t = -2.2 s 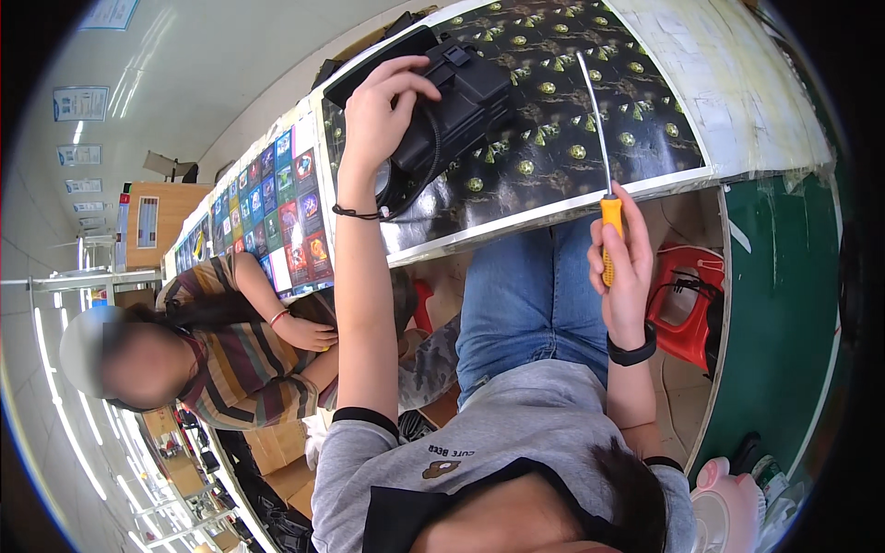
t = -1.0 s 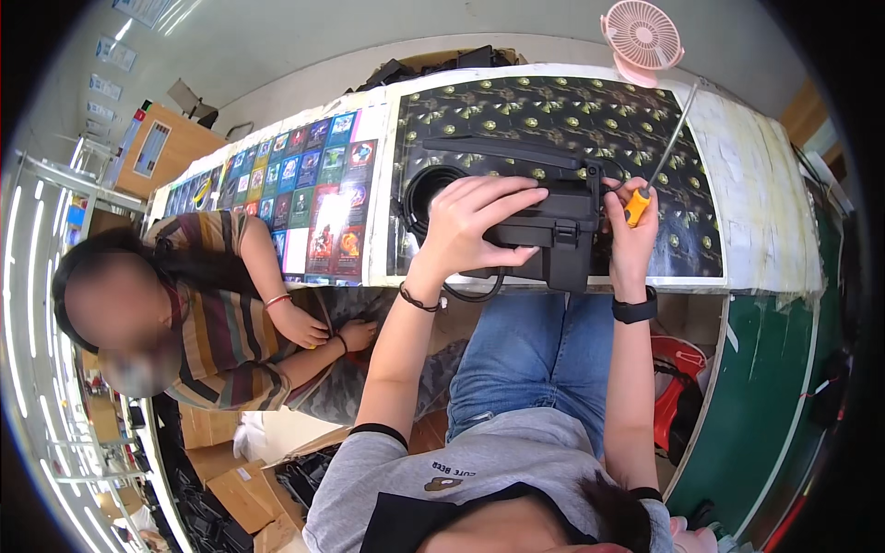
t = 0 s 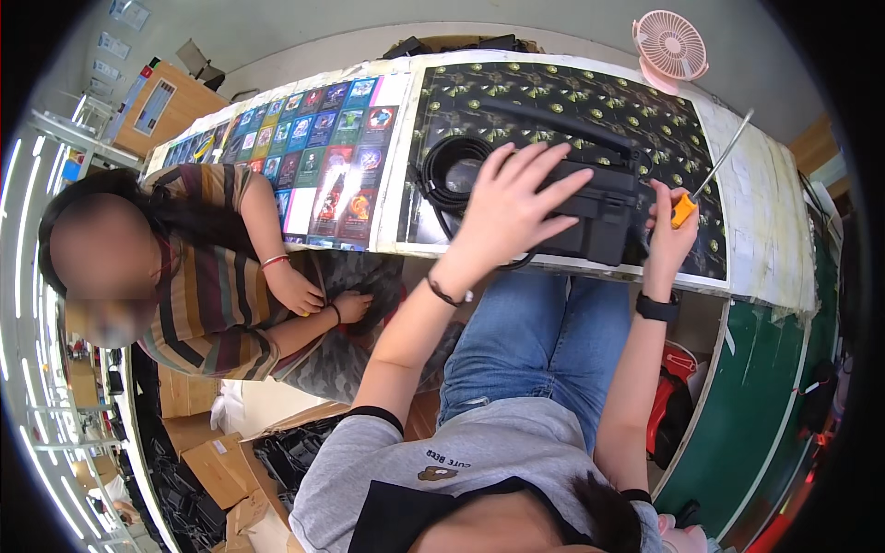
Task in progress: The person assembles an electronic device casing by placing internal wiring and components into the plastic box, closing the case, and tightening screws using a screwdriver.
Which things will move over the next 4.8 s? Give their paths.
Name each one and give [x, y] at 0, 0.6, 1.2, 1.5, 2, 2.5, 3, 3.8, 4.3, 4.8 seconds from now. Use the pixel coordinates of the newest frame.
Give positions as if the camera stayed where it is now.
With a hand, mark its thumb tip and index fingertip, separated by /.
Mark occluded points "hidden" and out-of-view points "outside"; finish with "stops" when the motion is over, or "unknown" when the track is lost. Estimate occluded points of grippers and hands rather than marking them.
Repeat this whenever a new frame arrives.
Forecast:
yellow-handled screwdriver: [705, 181] [692, 202] [693, 205] [688, 202] [661, 179] [816, 285] [818, 368] [819, 351] stops
closed black case with cable: [567, 198] [545, 157] [396, 146] stops
left hand: [567, 218]/[587, 173] [600, 222]/[611, 205] [492, 159]/[505, 149] [580, 154]/[587, 127] [571, 168]/[576, 142] [567, 169]/[571, 145] [650, 315]/[683, 265] [654, 306]/[683, 265] [651, 297]/[679, 265] [637, 287]/[671, 264]
right hand: [664, 185]/[664, 191] [678, 211]/[668, 202] [677, 214]/[667, 205] [670, 214]/[665, 205] [645, 209]/[655, 195] [807, 280]/[813, 284] [811, 372]/[822, 369] [819, 355]/[832, 356] unknown

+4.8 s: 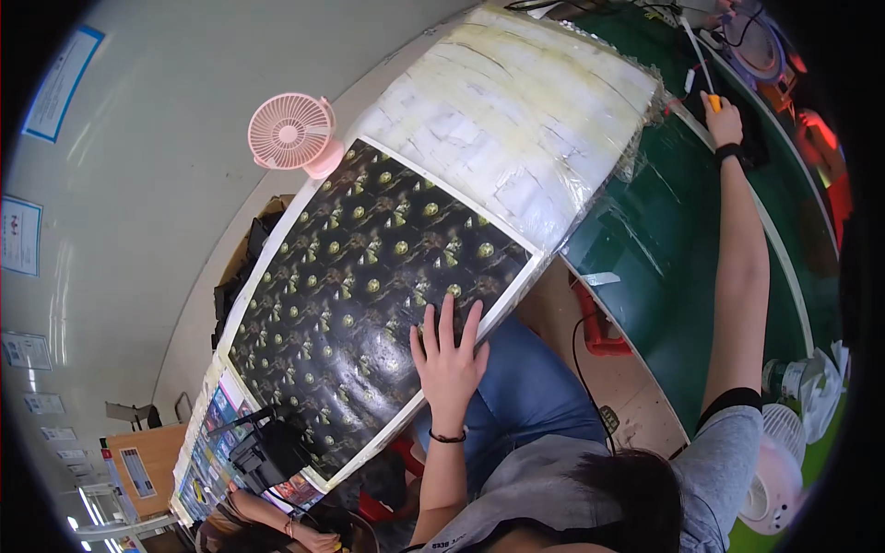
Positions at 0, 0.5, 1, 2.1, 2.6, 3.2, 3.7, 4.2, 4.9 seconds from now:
yellow-handled screwdriver: [709, 86] [659, 96] [682, 146] [835, 296] [628, 239] [475, 366] [527, 328] [397, 319] [408, 311]
open black case with cable: [740, 127] [694, 154] [679, 217] [796, 213] [535, 224] [400, 348] [416, 344] [352, 386] [360, 375]
white component with red wires: hidden hidden hidden hidden [484, 157] [363, 379] hidden hidden [371, 464]
left hand: [479, 343]/[477, 304] [476, 338]/[477, 301] [471, 375]/[464, 354] [467, 380]/[465, 356] [469, 389]/[455, 369] [403, 408]/[349, 420] [414, 399]/[386, 388] [394, 434]/[362, 435] [369, 473]/[340, 460]
right hand: [699, 92]/[716, 96] [633, 110]/[655, 120] [648, 155]/[661, 160] [829, 251]/[818, 250] [576, 242]/[592, 240] [460, 400]/[465, 387] [497, 351]/[495, 306] [404, 368]/[377, 328] [402, 369]/[382, 298]

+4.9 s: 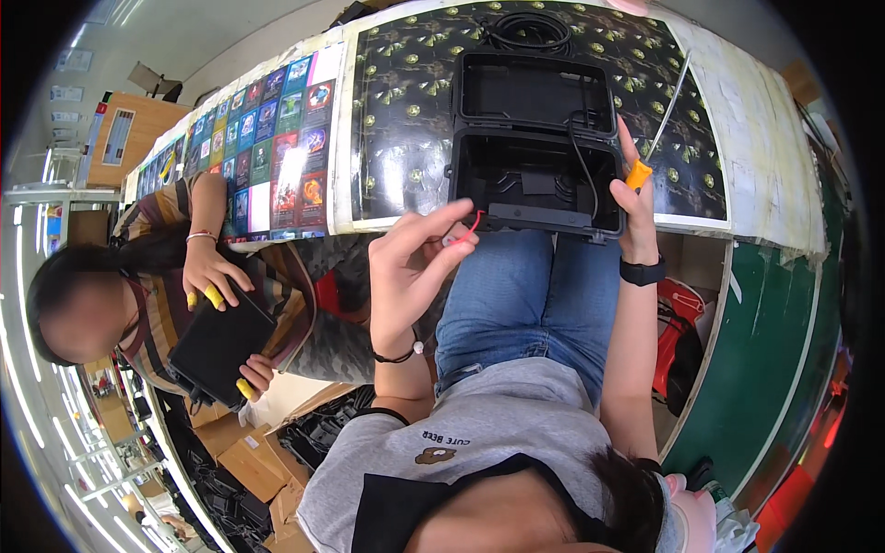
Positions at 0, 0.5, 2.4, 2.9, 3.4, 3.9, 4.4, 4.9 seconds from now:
yellow-handled screwdriver: [651, 147] [654, 157] [637, 162] [640, 160] [642, 162] [643, 165] [646, 159] [648, 159]
white component with red wires: [458, 235] [457, 252] [465, 270] stops
left hand: [467, 242]/[459, 197] [468, 259]/[470, 222] [531, 197]/[571, 184] [555, 206]/[566, 203] [569, 214]/[565, 210] [576, 216]/[568, 212] stops
right hand: [609, 178]/[618, 117] [612, 190]/[617, 123] [604, 201]/[609, 137] [607, 200]/[614, 135] [609, 195]/[617, 133] [611, 198]/[620, 134] [612, 196]/[620, 133] [613, 189]/[622, 130]

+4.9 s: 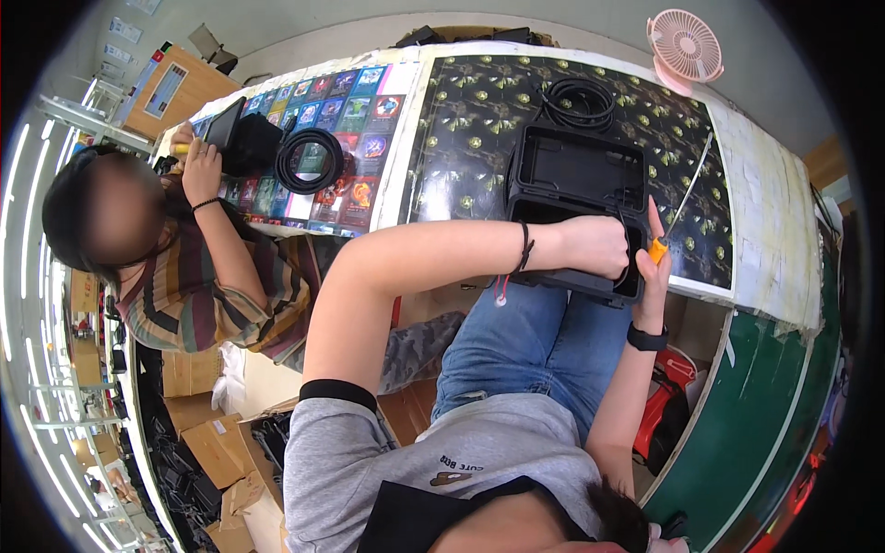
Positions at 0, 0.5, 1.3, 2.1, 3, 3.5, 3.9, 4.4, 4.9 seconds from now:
yellow-handled screwdriver: [672, 225] [668, 229] [666, 231] [666, 230] [663, 233] [668, 231] [667, 231] [673, 242] [675, 251]
white component with red wires: [501, 297] [501, 297] [501, 297] [501, 297] [501, 297] [501, 297] [501, 297] [480, 296] [493, 268]
left hand: [602, 263]/[594, 259] [576, 241]/[577, 238] [579, 254]/[596, 249] [576, 215]/[579, 208] [566, 22]/outside [499, 101]/[500, 67] [510, 289]/[489, 211] [472, 293]/[487, 258] [492, 275]/[471, 265]
right hand: [639, 247]/[653, 197] [636, 250]/[651, 200] [633, 252]/[650, 201] [632, 252]/[648, 201] [632, 261]/[639, 211] [637, 255]/[649, 205] [639, 253]/[650, 203] [639, 269]/[655, 212] [637, 277]/[655, 219]

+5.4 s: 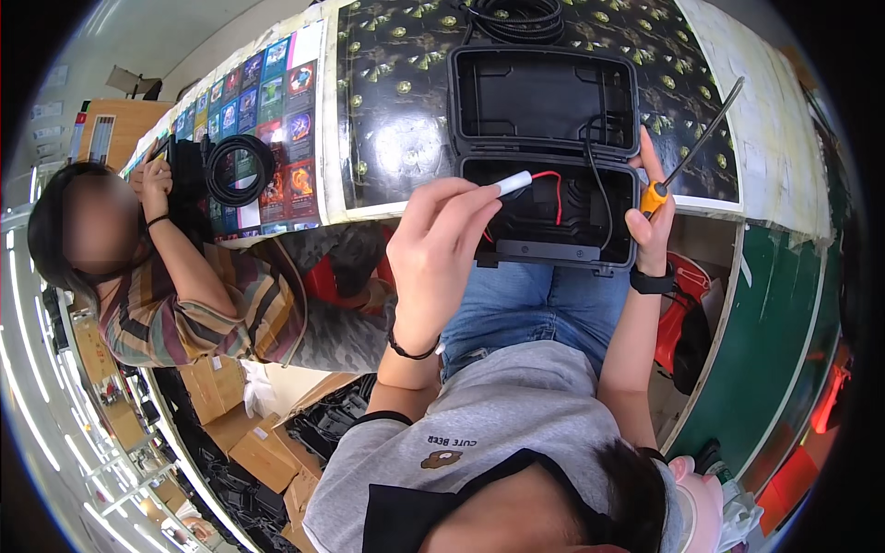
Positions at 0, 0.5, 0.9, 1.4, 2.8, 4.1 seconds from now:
yellow-handled screwdriver: [673, 176] [674, 174] [673, 174] [673, 173] [686, 84] [698, 60]
open black case with cable: [546, 156] [545, 158] [545, 157] [547, 156] [546, 162] [538, 103]
white component with red wires: [510, 184] [532, 223] [520, 249] [560, 234] [521, 237] [519, 181]
left hand: [493, 211]/[485, 189] [552, 288]/[545, 226] [512, 276]/[498, 224] [566, 275]/[559, 203] [593, 256]/[608, 222] [614, 234]/[609, 178]
right hand: [628, 210]/[642, 130] [627, 211]/[640, 131] [629, 210]/[636, 134] [633, 210]/[640, 132] [652, 93]/[655, 66] [630, 74]/[634, 39]

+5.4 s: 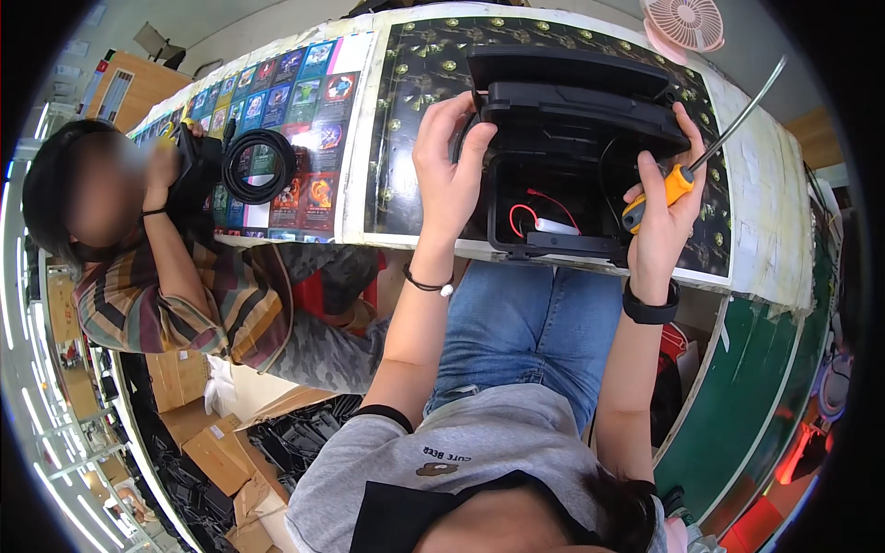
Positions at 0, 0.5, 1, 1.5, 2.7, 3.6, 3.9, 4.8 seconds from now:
yellow-handled screwdriver: [698, 162] [689, 160] [693, 160] [693, 159] [718, 203] [727, 207] [726, 205] [734, 217]
open black case with cable: [574, 159] [572, 160] [571, 157] [569, 156] [571, 166] [585, 151] [591, 163] [570, 185]
white component with red wires: [556, 228] [556, 228] [556, 228] [556, 228] [551, 232] [533, 206] [536, 206] [546, 240]
left hand: [491, 125]/[473, 101] [488, 135]/[465, 92] [494, 129]/[477, 92] [493, 128]/[472, 91] [539, 261]/[528, 228] [538, 232]/[527, 207] [543, 248]/[531, 218] [533, 267]/[525, 202]
right hand: [643, 151]/[679, 113] [634, 151]/[679, 110] [638, 152]/[678, 116] [636, 153]/[677, 113] [677, 179]/[695, 139] [679, 194]/[700, 149] [676, 205]/[695, 155] [679, 214]/[686, 173]

